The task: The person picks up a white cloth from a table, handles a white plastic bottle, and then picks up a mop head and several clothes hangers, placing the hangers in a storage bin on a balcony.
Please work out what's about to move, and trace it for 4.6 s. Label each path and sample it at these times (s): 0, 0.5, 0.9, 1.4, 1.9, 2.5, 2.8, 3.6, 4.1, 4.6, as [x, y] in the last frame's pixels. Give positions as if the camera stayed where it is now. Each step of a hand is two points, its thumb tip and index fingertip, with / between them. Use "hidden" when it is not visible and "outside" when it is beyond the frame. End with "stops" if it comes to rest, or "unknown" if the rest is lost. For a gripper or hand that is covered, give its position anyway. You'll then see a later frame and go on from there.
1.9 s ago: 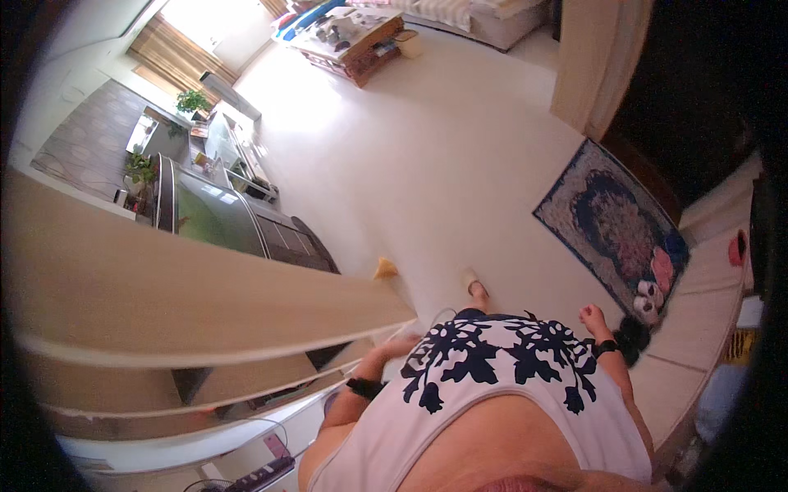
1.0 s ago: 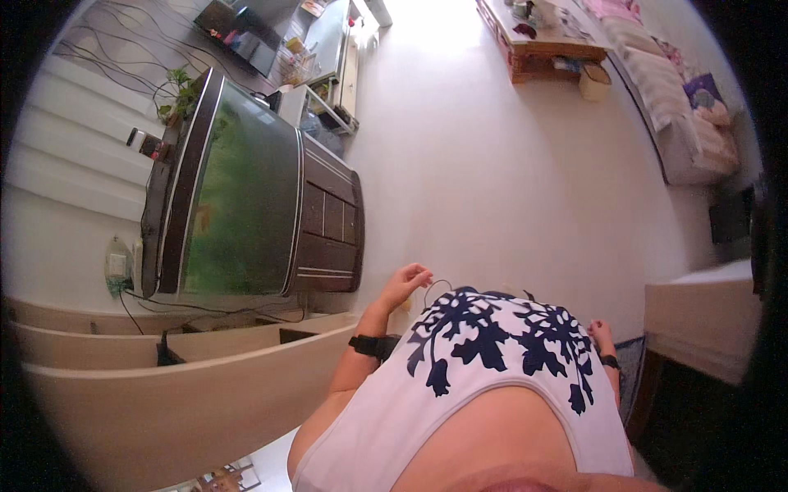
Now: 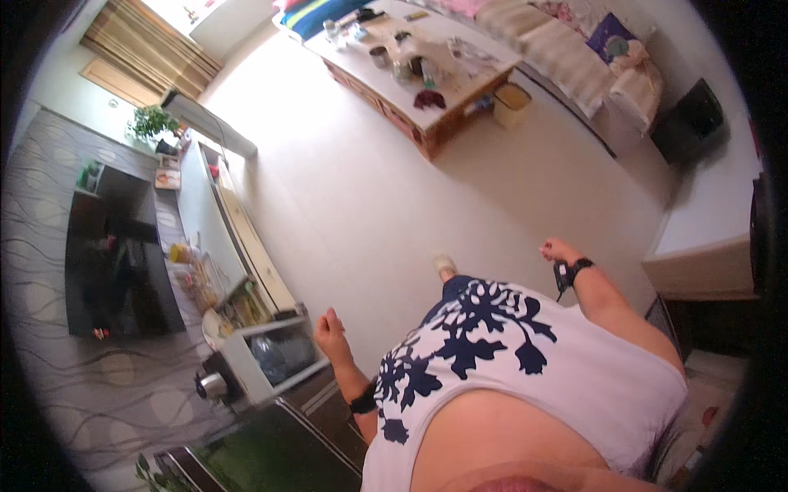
white lace cloth: [433, 58] [433, 58] [433, 58] [431, 56] [432, 60] [410, 20] [389, 10] [374, 27] [388, 11] [411, 7]
left hand: [328, 306]/[337, 323] [264, 241]/[272, 253] [260, 145]/[263, 154] [325, 69]/[327, 75] [391, 64]/[393, 65] [400, 45]/[401, 42] [380, 37]/[381, 40] [359, 51]/[366, 49] [355, 61]/[362, 58] [386, 48]/[395, 44]
right hand: [537, 247]/[540, 248] [464, 160]/[469, 162] [431, 114]/[436, 115] [420, 61]/[424, 59] [423, 60]/[423, 56] [421, 36]/[423, 32] [413, 38]/[418, 33] [369, 116]/[371, 123] [404, 91]/[409, 95] [460, 36]/[466, 37]

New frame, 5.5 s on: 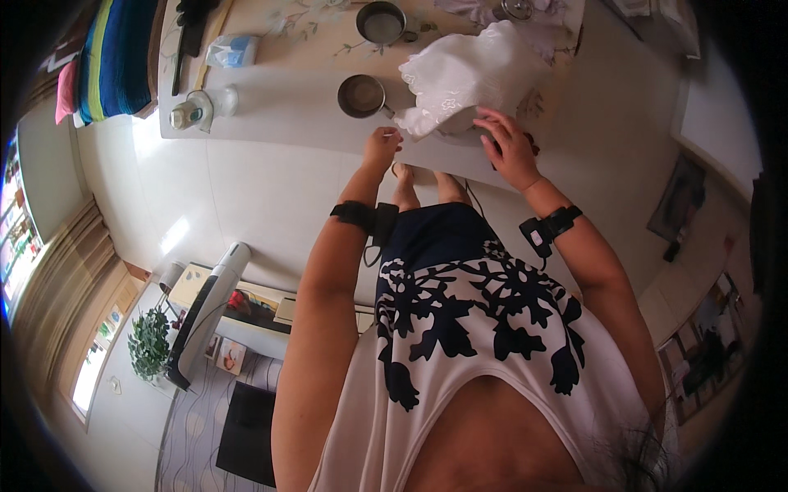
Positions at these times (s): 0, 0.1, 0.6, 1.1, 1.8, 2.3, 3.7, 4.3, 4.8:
white lace cloth: [468, 76] [622, 165] stops
clear water bottle with white lid: [202, 108] [202, 108] [202, 108] [202, 108] [202, 108] [471, 94] [471, 105] [466, 108] [461, 107]
left hand: [398, 133]/[396, 132] [385, 141]/[387, 140] [342, 225]/[348, 219] [330, 262]/[335, 253] [314, 286]/[315, 276] [286, 262]/[289, 253] [296, 209]/[301, 204] [296, 214]/[301, 209] [303, 210]/[307, 206]
right hand: [487, 136]/[479, 120] [470, 137]/[463, 124] [417, 155]/[417, 147] [424, 112]/[424, 104] [442, 83]/[441, 75] [467, 87]/[489, 70] [471, 133]/[478, 92] [466, 132]/[482, 97] [452, 138]/[485, 95]

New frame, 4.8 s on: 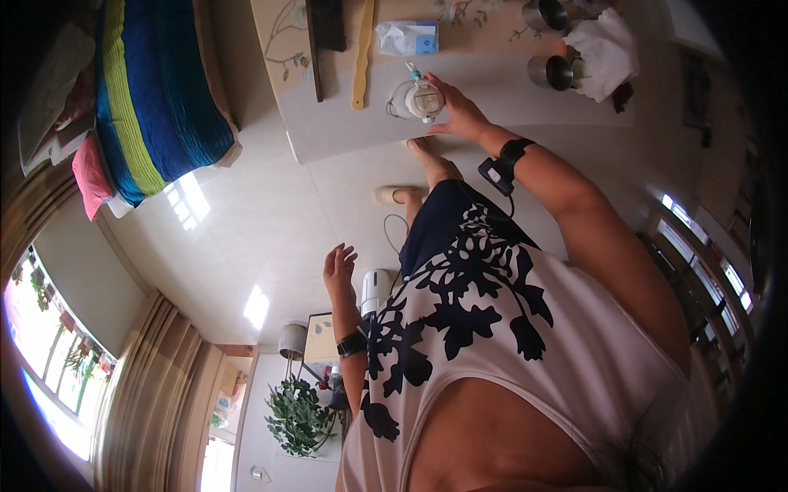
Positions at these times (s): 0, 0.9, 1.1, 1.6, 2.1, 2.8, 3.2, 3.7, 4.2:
clear water bottle with white lid: [420, 100] [398, 123] [384, 144] [351, 185] [369, 315] [414, 327] [411, 320] [402, 333] [398, 341]
left hand: [339, 251]/[343, 246] [397, 152]/[397, 109] [390, 175]/[374, 121] [207, 321]/[265, 266] outside/[271, 470] outside outside outside outside
right hand: [431, 131]/[430, 78] [413, 146]/[401, 101] [407, 175]/[385, 122] [391, 264]/[319, 232] [397, 431]/[344, 445] [359, 488]/outside outside outside outside

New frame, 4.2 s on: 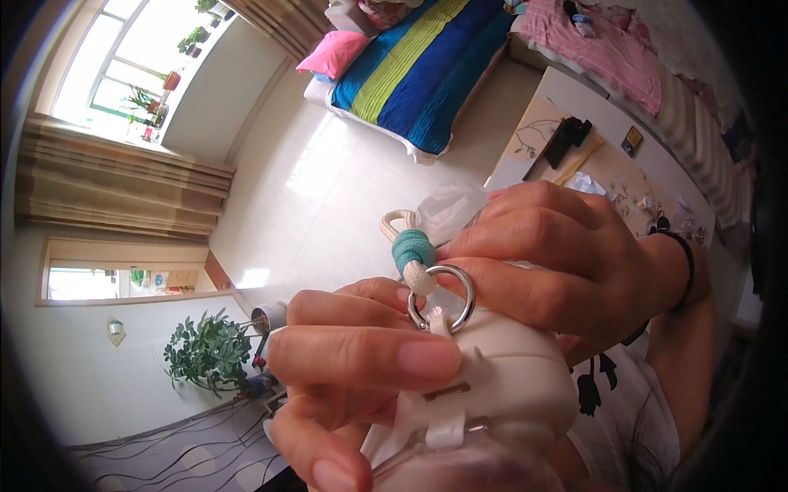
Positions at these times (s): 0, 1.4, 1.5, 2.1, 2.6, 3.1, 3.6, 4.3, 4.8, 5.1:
clear water bottle with white lid: [477, 344] [489, 345] [489, 345] [490, 346] [493, 348] [492, 348] [494, 347] [494, 344] [500, 344] [503, 345]
left hand: [319, 447]/[333, 397] [407, 470]/[394, 441] [410, 470]/[395, 440] [411, 476]/[391, 457] [427, 481]/[404, 470] unknown
right hand: [479, 346]/[465, 277] [502, 355]/[497, 286] [502, 355]/[498, 285] [506, 357]/[504, 294] [515, 356]/[511, 303] [518, 362]/[510, 306] [519, 345]/[519, 291] [524, 321]/[524, 263] [531, 309]/[525, 255] [551, 296]/[542, 244]

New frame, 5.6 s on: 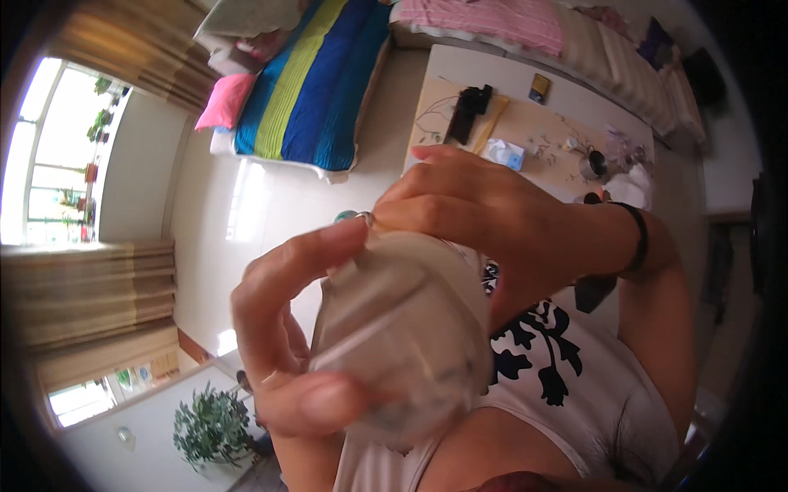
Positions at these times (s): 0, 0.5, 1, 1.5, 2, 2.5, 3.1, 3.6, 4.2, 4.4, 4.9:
clear water bottle with white lid: [401, 330] [434, 212] [565, 151] [598, 48] [577, 75] [600, 105] [600, 105] hidden hidden hidden hidden
left hand: [407, 344]/[392, 359] [484, 225]/[489, 147] [471, 204]/[488, 165] [421, 242]/[418, 223] [417, 247]/[411, 230] [398, 244]/[386, 228] [307, 299]/[294, 291] [230, 265]/[221, 260] [183, 270]/[179, 271] [164, 250]/[161, 251] [141, 189]/[138, 187]
right hand: [447, 317]/[395, 215] [482, 227]/[474, 148] [528, 195]/[545, 167] [558, 191]/[575, 190] [555, 202]/[575, 199] [558, 218]/[562, 219] [495, 151]/[498, 148] [435, 126]/[443, 126] [265, 130]/[270, 122] [263, 129]/[269, 121] [252, 98]/[259, 94]

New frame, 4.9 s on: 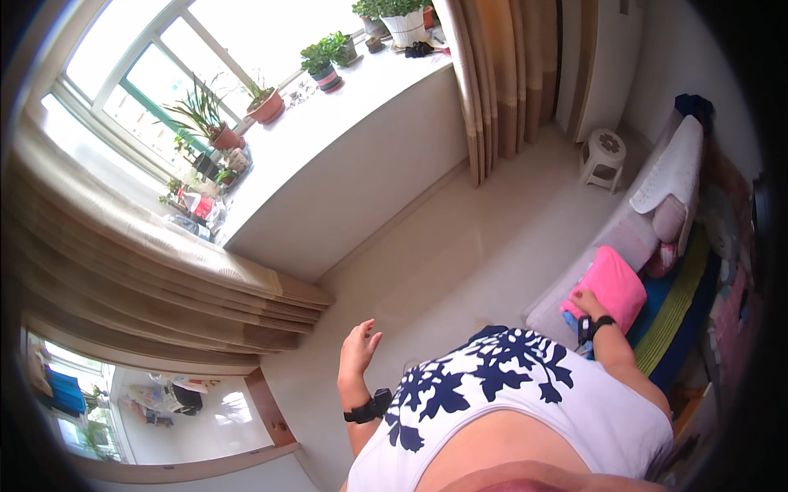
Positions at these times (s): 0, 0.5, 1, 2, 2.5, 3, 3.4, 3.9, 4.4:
gray string mop head: [298, 91] [298, 91] [298, 91] [300, 96] [296, 105] [285, 136] [296, 139] stops
leafy plant in dark pot with pink band: [321, 68] [321, 68] [321, 68] [321, 68] [321, 68] [321, 68] [323, 76] [309, 79] [306, 75]
left hand: [378, 335]/[369, 322] [335, 277]/[328, 269] [323, 184]/[318, 176] [296, 187]/[289, 186] [299, 190]/[293, 187] [289, 184]/[281, 188] stops
right hand: [566, 298]/[570, 294] [487, 191]/[492, 185] [433, 122]/[435, 117] [300, 125]/[300, 110] [299, 129]/[300, 128] [314, 154]/[311, 157] [342, 103]/[351, 103] [316, 98]/[327, 97] [313, 119]/[315, 121]

